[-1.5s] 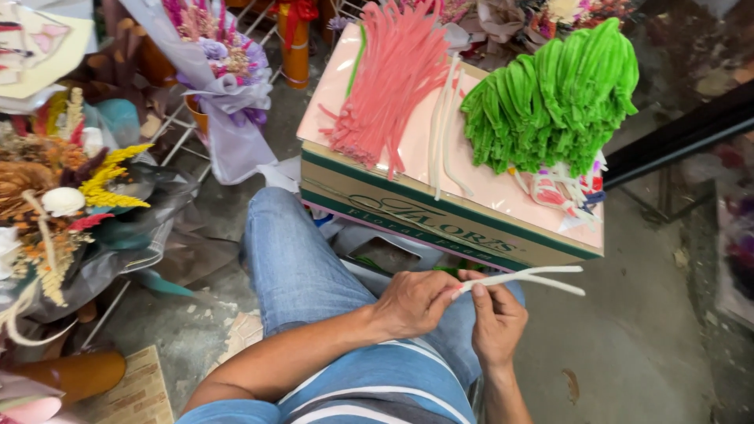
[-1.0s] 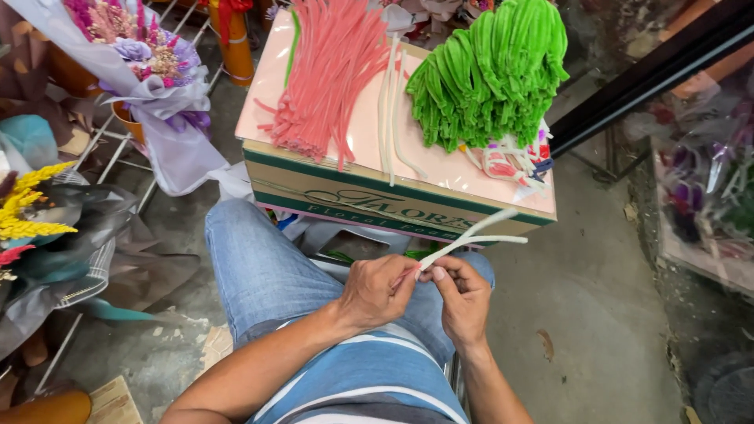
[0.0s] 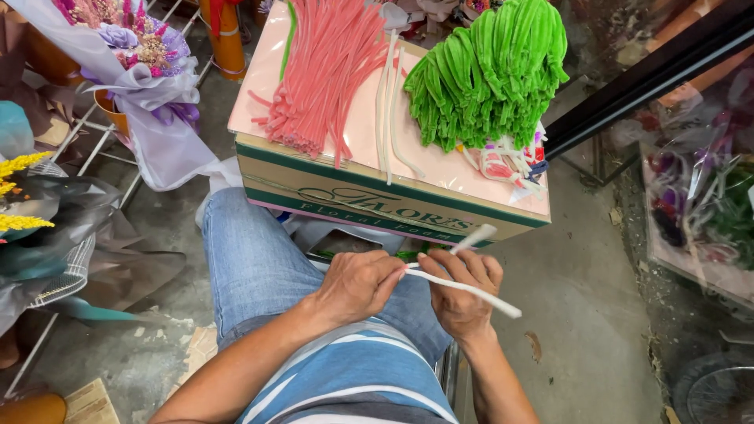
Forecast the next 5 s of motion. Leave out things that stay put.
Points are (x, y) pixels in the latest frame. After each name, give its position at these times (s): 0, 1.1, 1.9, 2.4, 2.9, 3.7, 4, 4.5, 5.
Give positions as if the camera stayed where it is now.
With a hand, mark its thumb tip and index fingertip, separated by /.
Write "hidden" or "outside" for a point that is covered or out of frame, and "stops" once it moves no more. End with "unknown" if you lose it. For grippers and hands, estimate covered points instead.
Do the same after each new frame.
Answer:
pink and white pipe-cleaner petal: (411, 269) (412, 268) (415, 270) (413, 272) (411, 271) (413, 277) (412, 257) (408, 250) (425, 257)
left hand: (402, 271)/(405, 270) (407, 273)/(410, 271) (408, 273)/(412, 269) (407, 274)/(412, 273) (405, 277)/(409, 272) (403, 289)/(408, 285) (407, 272)/(409, 271) (409, 261)/(409, 255) (413, 268)/(418, 267)
right hand: (424, 260)/(420, 265) (419, 264)/(414, 284) (418, 272)/(409, 274) (413, 269)/(408, 269) (412, 271)/(411, 272) (410, 277)/(415, 281) (408, 249)/(412, 259) (406, 263)/(404, 250) (427, 253)/(419, 258)

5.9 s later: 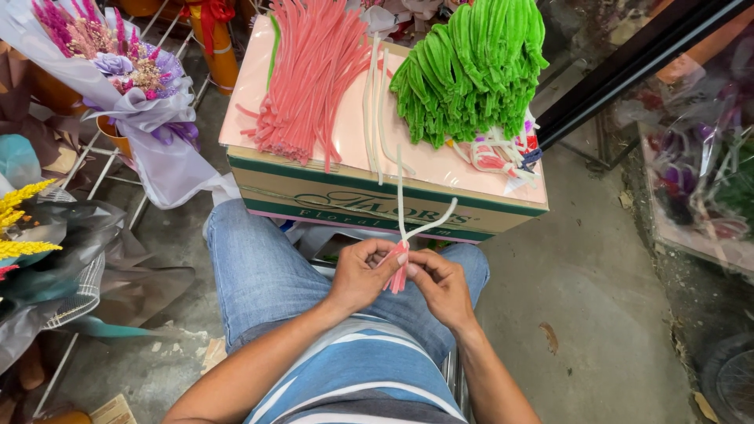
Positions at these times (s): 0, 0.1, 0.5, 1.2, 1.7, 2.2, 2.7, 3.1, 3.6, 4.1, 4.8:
pink and white pipe-cleaner petal: (403, 247) (406, 249) (412, 262) (415, 261) (411, 247) (409, 247) (409, 261) (406, 250) (401, 238) (396, 242) (394, 233)
left hand: (407, 255)/(402, 249) (406, 255)/(405, 252) (406, 270)/(411, 266) (403, 271)/(408, 271) (394, 260)/(398, 270) (394, 262)/(396, 265) (405, 269)/(404, 272) (402, 254)/(403, 254) (403, 241)/(403, 243) (397, 242)/(396, 240) (397, 234)/(395, 238)
right hand: (406, 267)/(400, 256) (398, 275)/(400, 260) (404, 271)/(404, 255) (408, 261)/(410, 266) (407, 256)/(410, 250) (413, 264)/(413, 258) (412, 268)/(410, 268) (409, 260)/(407, 261) (395, 259)/(394, 256) (404, 266)/(396, 275) (400, 258)/(388, 273)

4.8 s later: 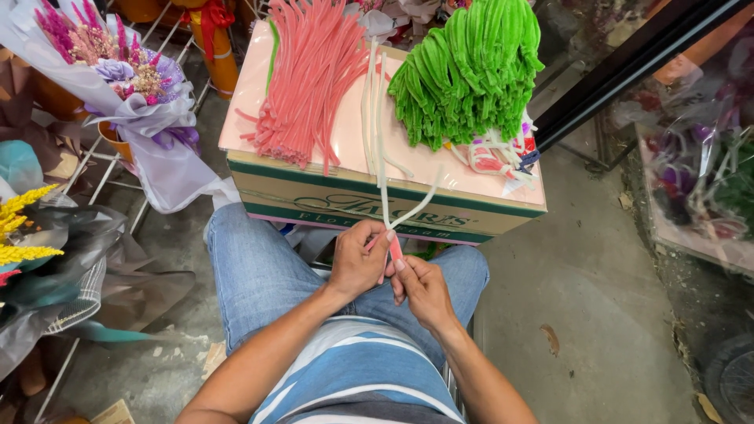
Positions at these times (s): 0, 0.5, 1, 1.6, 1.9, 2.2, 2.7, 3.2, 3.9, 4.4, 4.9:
pink and white pipe-cleaner petal: (391, 234) (394, 237) (394, 238) (391, 237) (400, 237) (397, 241) (409, 257) (412, 264) (415, 256) stops
left hand: (394, 235)/(392, 239) (395, 232)/(394, 236) (395, 236)/(391, 238) (391, 237)/(390, 240) (397, 238)/(399, 242) (397, 245)/(397, 246) (399, 268)/(402, 260) (395, 267)/(401, 273) (403, 272)/(404, 269) (407, 277)/(410, 277) (408, 278)/(406, 284)
right hand: (398, 259)/(386, 274) (386, 259)/(380, 274) (394, 263)/(387, 266) (397, 265)/(387, 286) (395, 261)/(385, 277) (413, 258)/(399, 260) (405, 254)/(402, 259) (405, 264)/(403, 262) (408, 254)/(410, 254) stops

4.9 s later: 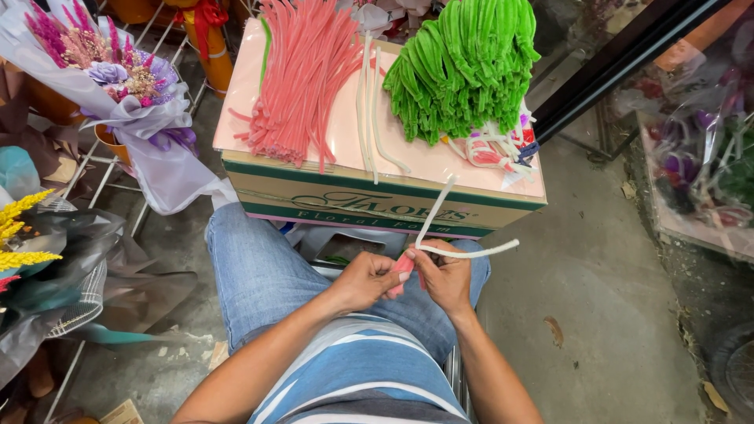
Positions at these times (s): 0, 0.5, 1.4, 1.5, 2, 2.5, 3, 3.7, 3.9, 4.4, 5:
pink and white pipe-cleaner petal: (416, 250) (420, 243) (420, 235) (418, 235) (393, 238) (388, 229) (407, 247) (412, 254) (413, 255) (397, 253) (397, 253)
left hand: (408, 274)/(406, 280) (410, 269)/(402, 290) (408, 265)/(405, 286) (408, 265)/(404, 286) (398, 239)/(397, 245) (390, 231)/(396, 239) (408, 255)/(411, 253) (407, 256)/(409, 254) (408, 259)/(411, 258) (394, 258)/(399, 259) (401, 267)/(406, 268)
right hand: (408, 247)/(411, 248) (410, 241)/(413, 249) (423, 245)/(416, 248) (422, 246)/(413, 247) (405, 257)/(397, 268) (389, 262)/(379, 266) (411, 250)/(406, 243) (421, 249)/(413, 249) (422, 249)/(415, 251) (416, 269)/(411, 267) (406, 259)/(402, 249)

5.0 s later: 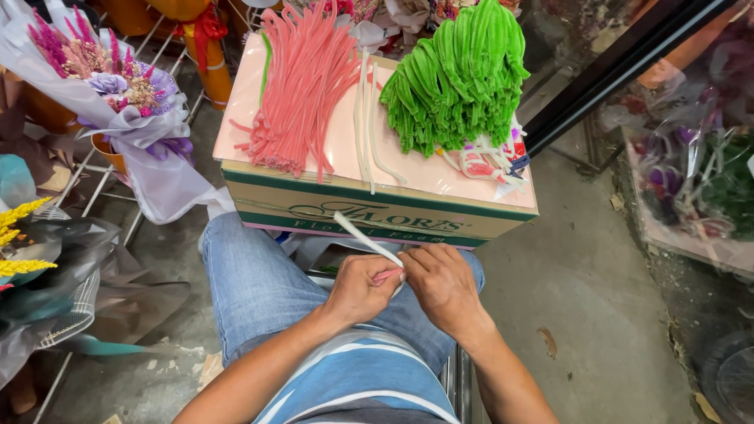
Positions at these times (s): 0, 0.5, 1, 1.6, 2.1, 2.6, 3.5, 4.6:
pink and white pipe-cleaner petal: (395, 261) (386, 250) (390, 247) (392, 247) (393, 267) (387, 263) (385, 251) (384, 251)
left hand: (398, 276)/(404, 277) (393, 254)/(396, 258) (393, 245)/(394, 247) (394, 247)/(398, 253) (391, 266)/(393, 255) (393, 261)/(397, 252) (386, 249)/(389, 241) (387, 246)/(386, 245)
right hand: (403, 268)/(399, 258) (393, 281)/(391, 238) (395, 259)/(390, 254) (398, 258)/(395, 254) (400, 271)/(397, 267) (394, 266)/(392, 261) (387, 263)/(384, 260) (381, 266)/(376, 272)

